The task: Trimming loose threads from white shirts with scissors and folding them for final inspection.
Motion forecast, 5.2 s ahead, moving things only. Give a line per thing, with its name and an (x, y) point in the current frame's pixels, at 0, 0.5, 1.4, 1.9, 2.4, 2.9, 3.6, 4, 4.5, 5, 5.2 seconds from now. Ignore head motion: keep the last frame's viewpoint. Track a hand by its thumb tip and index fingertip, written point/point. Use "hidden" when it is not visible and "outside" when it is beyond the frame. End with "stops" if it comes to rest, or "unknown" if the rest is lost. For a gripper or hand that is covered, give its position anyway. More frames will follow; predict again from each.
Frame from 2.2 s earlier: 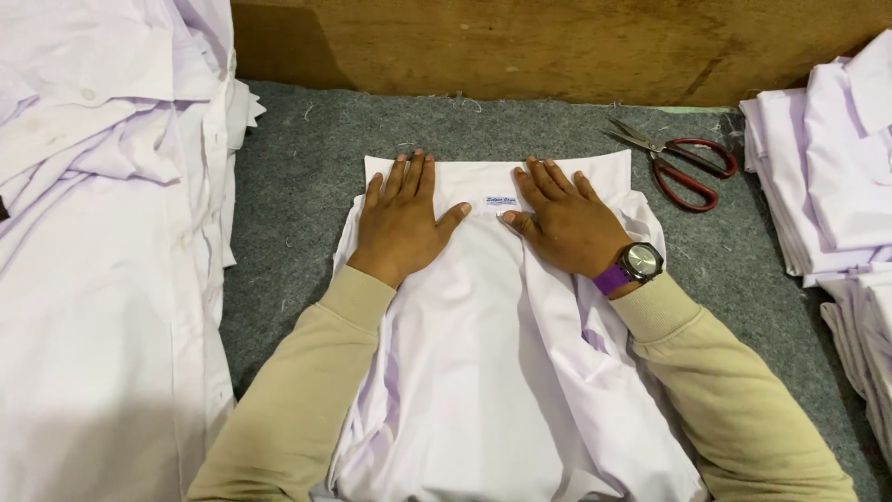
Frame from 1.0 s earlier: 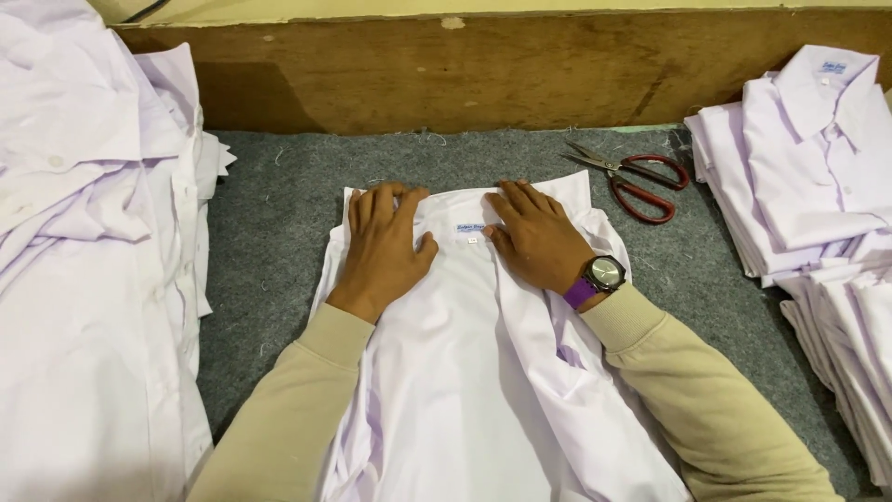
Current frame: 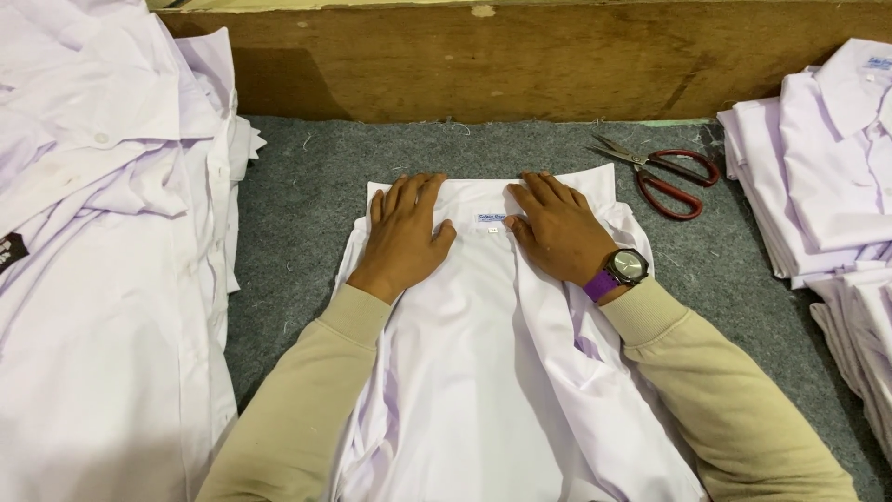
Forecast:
left hand: (446, 225)/(440, 178) (446, 226)/(439, 176) (446, 226)/(439, 176) (446, 226)/(439, 176) (446, 226)/(441, 177) (446, 227)/(440, 177) (420, 215)/(391, 169) (488, 247)/(472, 202) (424, 213)/(377, 179) (340, 205)/(347, 205) (352, 216)/(357, 210)
right hand: (509, 218)/(510, 189) (510, 219)/(509, 190) (510, 218)/(510, 190) (510, 219)/(510, 191) (510, 220)/(511, 191) (510, 219)/(510, 190) (510, 220)/(511, 190) (485, 241)/(484, 203) (537, 215)/(546, 184) (608, 183)/(623, 174) (603, 201)/(615, 186)

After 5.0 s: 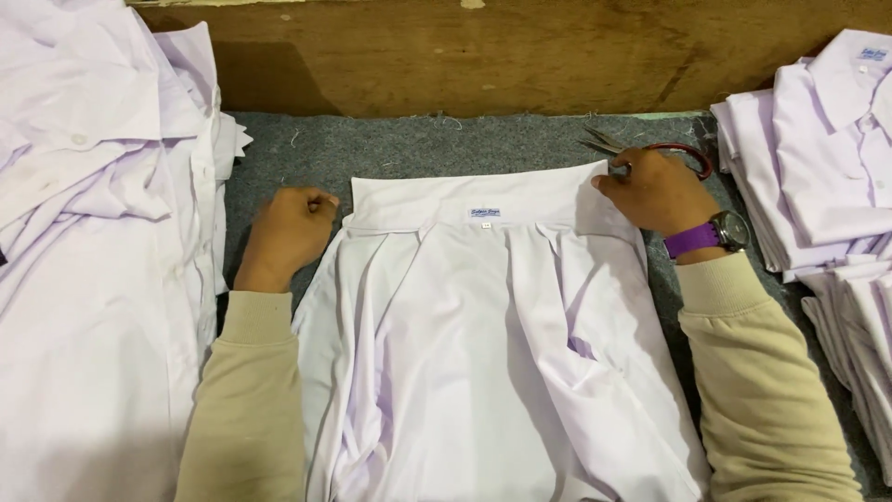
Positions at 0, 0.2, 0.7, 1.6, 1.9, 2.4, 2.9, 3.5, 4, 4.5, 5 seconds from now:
white collared shirt: (491, 343) (491, 343) (490, 342) (491, 337) (491, 335) (487, 356) (491, 366) (499, 358) (501, 358) (505, 366) (504, 368)
red-handled scissors: (641, 153) (641, 153) (641, 153) (641, 153) (641, 153) (641, 153) (641, 153) (651, 164) (658, 156) (567, 235) (550, 236)
left hand: (330, 203)/(336, 202) (341, 214)/(347, 207) (364, 202)/(341, 166) (373, 229)/(381, 220) (360, 219)/(369, 219) (329, 224)/(357, 212) (477, 268)/(468, 219) (469, 233)/(479, 227) (470, 228)/(472, 229) stops
right hand: (601, 177)/(616, 167) (596, 195)/(608, 180) (602, 187)/(611, 168) (603, 209)/(576, 182) (605, 205)/(602, 187) (640, 218)/(597, 224) (548, 206)/(539, 198) (662, 171)/(664, 154) (653, 173)/(676, 159) (573, 258)/(575, 221) (553, 260)/(554, 225)

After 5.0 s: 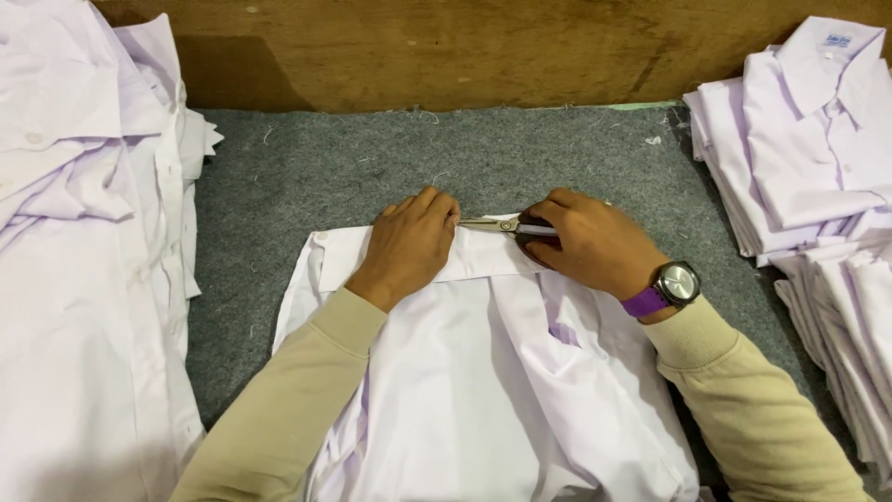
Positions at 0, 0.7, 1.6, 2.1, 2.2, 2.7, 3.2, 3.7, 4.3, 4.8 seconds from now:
red-handled scissors: (525, 227) (516, 228) (515, 226) (516, 230) (515, 231) (526, 220) (625, 153) (640, 163) stops
left hand: (450, 218)/(449, 223) (452, 221)/(450, 224) (444, 221)/(447, 222) (443, 220)/(446, 219) (443, 218)/(446, 218) (430, 203)/(435, 203) (391, 184)/(359, 118) (516, 297)/(508, 241) (528, 256)/(525, 203) (524, 262)/(521, 251)
right hand: (532, 252)/(531, 217) (522, 251)/(520, 218) (522, 251)/(521, 215) (520, 254)/(521, 218) (519, 254)/(519, 218) (530, 243)/(531, 208) (616, 168)/(634, 143) (626, 195)/(605, 176) (543, 232)/(537, 227) (641, 172)/(648, 150)

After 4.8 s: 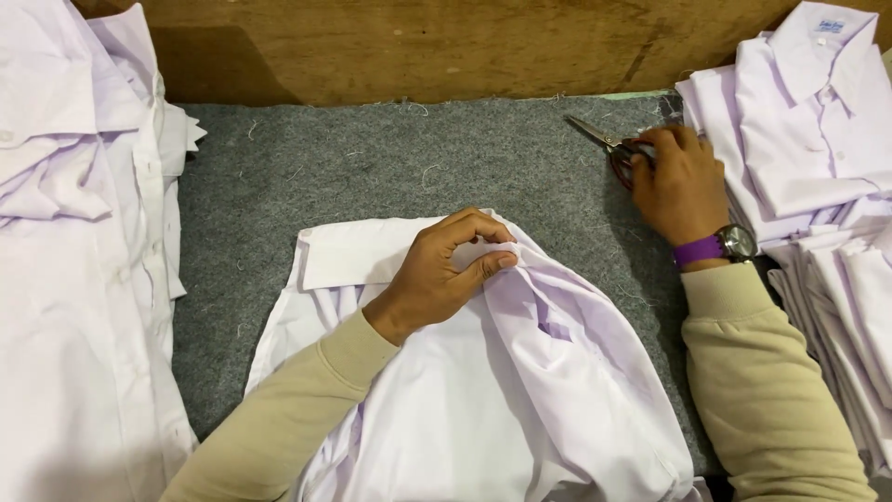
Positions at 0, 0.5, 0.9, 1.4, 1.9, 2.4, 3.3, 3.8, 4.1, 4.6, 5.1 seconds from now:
red-handled scissors: (627, 153) (624, 160) (621, 212) (601, 265) (619, 258) (562, 374) (534, 339) (529, 326) (528, 324) (524, 319) (519, 313)
left hand: (515, 257)/(512, 245) (501, 255)/(516, 245) (496, 265)/(505, 268) (481, 250)/(485, 259) (484, 242)/(491, 240) (492, 236)/(496, 232) (491, 230)/(496, 227) (492, 227)/(498, 226) (490, 227)/(495, 229) (493, 228)/(499, 226) (497, 229)/(503, 229)
right hand: (634, 163)/(641, 141) (618, 185)/(646, 152) (596, 227)/(599, 190) (606, 290)/(582, 263) (632, 273)/(595, 255) (583, 415)/(512, 344) (518, 345)/(508, 312) (508, 333)/(511, 292) (509, 325)/(509, 284) (507, 328)/(515, 285) (501, 337)/(524, 269)

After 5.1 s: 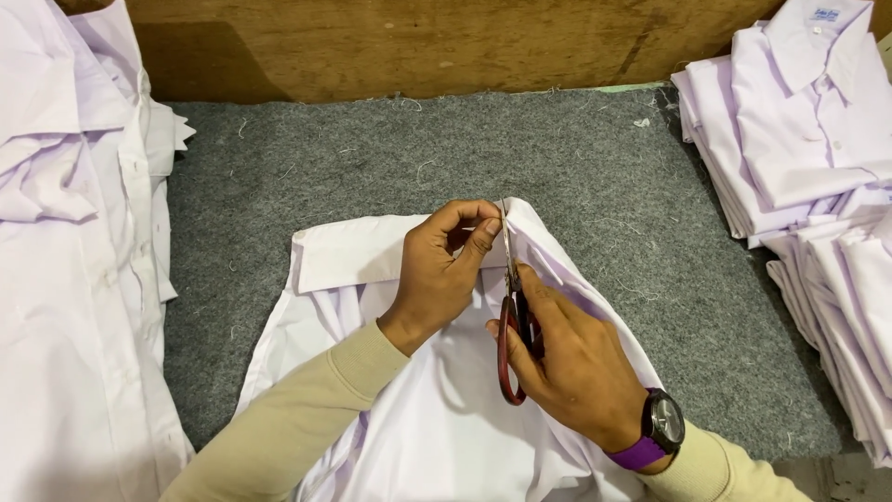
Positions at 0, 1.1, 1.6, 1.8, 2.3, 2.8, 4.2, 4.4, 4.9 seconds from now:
red-handled scissors: (517, 307) (519, 300) (522, 298) (524, 299) (523, 296) (607, 242) (642, 164) stops
left hand: (493, 222)/(499, 222) (494, 220)/(499, 224) (499, 225)/(503, 230) (498, 224)/(503, 232) (499, 226)/(505, 231) (459, 193)/(468, 199) (328, 253)/(350, 236) (338, 248)/(344, 240) (300, 210)/(317, 189)
right hand: (499, 331)/(521, 263) (499, 323)/(526, 257) (501, 320)/(525, 265) (502, 319)/(527, 267) (510, 315)/(527, 259) (595, 251)/(581, 218) (573, 226)/(565, 205) stops

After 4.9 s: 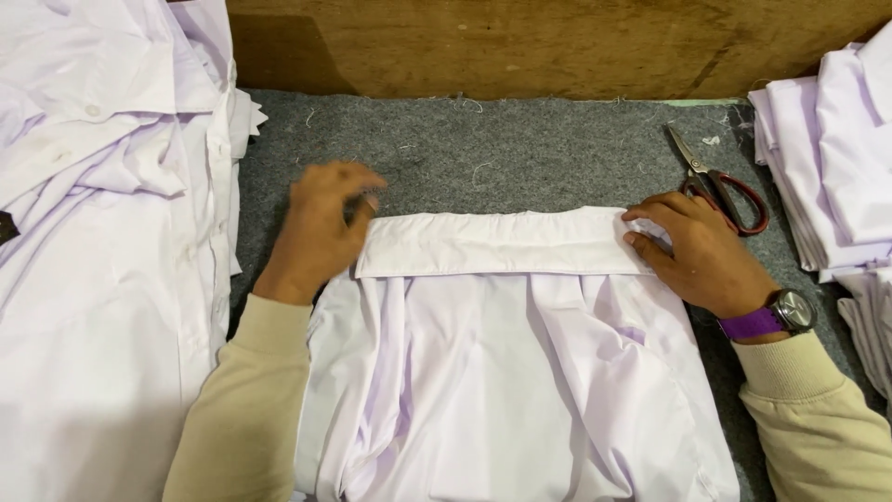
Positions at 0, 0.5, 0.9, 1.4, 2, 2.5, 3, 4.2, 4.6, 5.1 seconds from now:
left hand: (364, 203)/(381, 183) (417, 247)/(420, 250) (350, 206)/(366, 181) (405, 249)/(408, 248) (390, 219)/(391, 230) (381, 211)/(381, 225) (337, 216)/(363, 207) (379, 265)/(397, 223) (381, 220)/(394, 225) (363, 205)/(353, 163)
right hand: (631, 238)/(623, 220) (630, 239)/(624, 220) (632, 238)/(623, 219) (630, 239)/(623, 220) (630, 239)/(623, 219) (630, 239)/(623, 221) (630, 239)/(623, 219) (658, 254)/(630, 217) (656, 217)/(638, 213) (657, 215)/(679, 177)

